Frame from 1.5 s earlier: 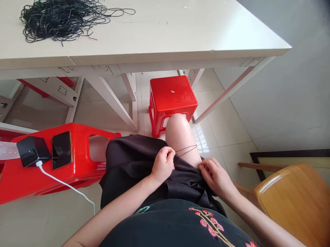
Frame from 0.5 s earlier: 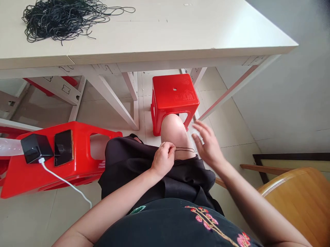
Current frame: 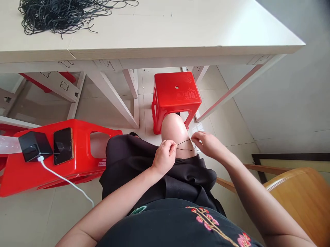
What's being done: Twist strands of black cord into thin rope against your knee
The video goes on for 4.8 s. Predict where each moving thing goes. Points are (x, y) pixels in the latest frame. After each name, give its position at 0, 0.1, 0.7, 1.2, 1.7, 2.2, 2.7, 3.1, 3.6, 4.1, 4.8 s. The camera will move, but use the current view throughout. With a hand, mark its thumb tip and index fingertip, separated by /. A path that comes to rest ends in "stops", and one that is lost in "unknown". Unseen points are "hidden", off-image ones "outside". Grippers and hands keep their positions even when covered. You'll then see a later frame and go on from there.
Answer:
pair of thin black cord strands: (184, 145) (183, 145) (173, 139) (166, 136) (162, 135) (163, 132) (164, 130) (166, 129) (168, 130) (168, 130) (169, 132)
left hand: (174, 145)/(175, 148) (174, 146)/(175, 148) (169, 137)/(169, 140) (163, 134)/(163, 137) (159, 134)/(159, 136) (160, 131)/(159, 133) (161, 130)/(161, 131) (162, 129)/(162, 130) (164, 130)/(164, 131) (163, 130)/(165, 131) (166, 135)/(166, 138)
right hand: (191, 138)/(189, 138) (188, 136)/(189, 128) (171, 123)/(177, 110) (161, 118)/(166, 106) (153, 116)/(160, 112) (153, 111)/(163, 120) (154, 109)/(164, 118) (158, 106)/(164, 115) stops

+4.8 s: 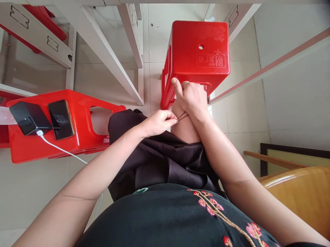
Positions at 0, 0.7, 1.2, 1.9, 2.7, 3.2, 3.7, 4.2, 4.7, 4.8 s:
pair of thin black cord strands: (182, 117) (195, 129) (201, 171) (202, 143) (177, 133) (175, 132) (171, 130) (170, 126) (172, 122) (172, 123)
left hand: (178, 120)/(176, 123) (193, 132)/(191, 136) (195, 172)/(194, 176) (192, 143)/(191, 146) (177, 135)/(175, 138) (175, 132)/(172, 135) (170, 130)/(167, 132) (169, 124)/(167, 125) stops
right hand: (174, 78)/(180, 95) (201, 134)/(198, 137) (206, 167)/(207, 172) (244, 122)/(247, 112) (173, 118)/(181, 100) (167, 109)/(176, 90) (160, 108)/(170, 88) (159, 101)/(170, 87) (162, 99)/(170, 96) (163, 98)/(171, 95)

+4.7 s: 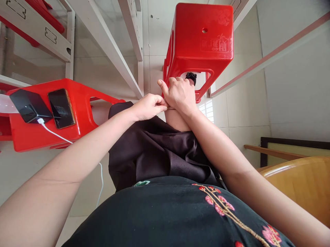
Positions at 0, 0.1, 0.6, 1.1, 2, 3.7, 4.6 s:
pair of thin black cord strands: (171, 108) (171, 109) (170, 107) (169, 106) (167, 99) (181, 98) (185, 103)
left hand: (167, 109)/(166, 110) (167, 108)/(166, 109) (165, 110)/(168, 107) (164, 110)/(167, 106) (159, 103)/(161, 96) (179, 100)/(179, 99) (182, 102)/(182, 106)
right hand: (161, 82)/(169, 83) (161, 81)/(170, 83) (163, 80)/(170, 80) (165, 79)/(172, 78) (164, 66)/(173, 84) (196, 47)/(186, 50) unknown

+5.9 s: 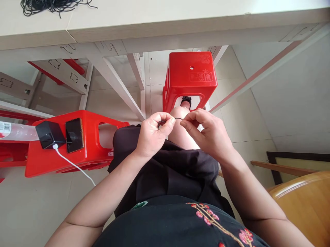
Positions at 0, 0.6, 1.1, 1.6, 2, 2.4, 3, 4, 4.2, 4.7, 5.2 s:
pair of thin black cord strands: (178, 119) (178, 123) (177, 125) (174, 126) (179, 131) (175, 124) (182, 126) (175, 112) (171, 112) (171, 112) (175, 110)
left hand: (176, 120)/(173, 123) (175, 122)/(174, 126) (173, 119)/(172, 123) (171, 118)/(170, 119) (161, 110)/(159, 111) (162, 105)/(153, 112) (183, 125)/(178, 128) (172, 109)/(169, 112) (168, 107)/(163, 112) (167, 106)/(161, 111) (174, 109)/(170, 113)
right hand: (183, 123)/(183, 126) (183, 127)/(188, 132) (184, 129)/(183, 133) (185, 133)/(183, 138) (207, 156)/(201, 161) unknown

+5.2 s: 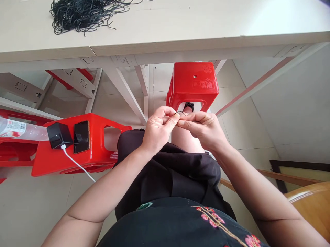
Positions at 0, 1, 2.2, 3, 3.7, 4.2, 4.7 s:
pair of thin black cord strands: (181, 115) (181, 118) (180, 120) (182, 119) (183, 124) (186, 122) (185, 121)
left hand: (180, 114)/(176, 117) (184, 106)/(180, 114) (175, 99)/(173, 105) (175, 99)/(173, 108) (183, 108)/(180, 113) (180, 131)/(179, 129) (177, 124)/(174, 123)
right hand: (179, 123)/(180, 122) (184, 119)/(186, 121) (190, 123)/(181, 127) (200, 109)/(195, 115) (186, 128)/(183, 131) (197, 122)/(197, 123) (195, 124)/(195, 124)

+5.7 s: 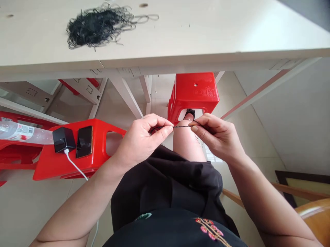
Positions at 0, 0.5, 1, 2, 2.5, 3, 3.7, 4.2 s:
pair of thin black cord strands: (181, 126) (147, 26) (139, 24) (140, 30) (138, 26) (128, 45) (157, 97) (165, 104)
left hand: (173, 128)/(173, 128) (138, 27)/(140, 34) unknown
right hand: (192, 128)/(191, 128) (160, 31)/(162, 37) (149, 27)/(148, 29) (151, 33)/(150, 34) (148, 28)/(149, 31) (132, 37)/(136, 48) (152, 103)/(156, 107) (168, 84)/(165, 94)

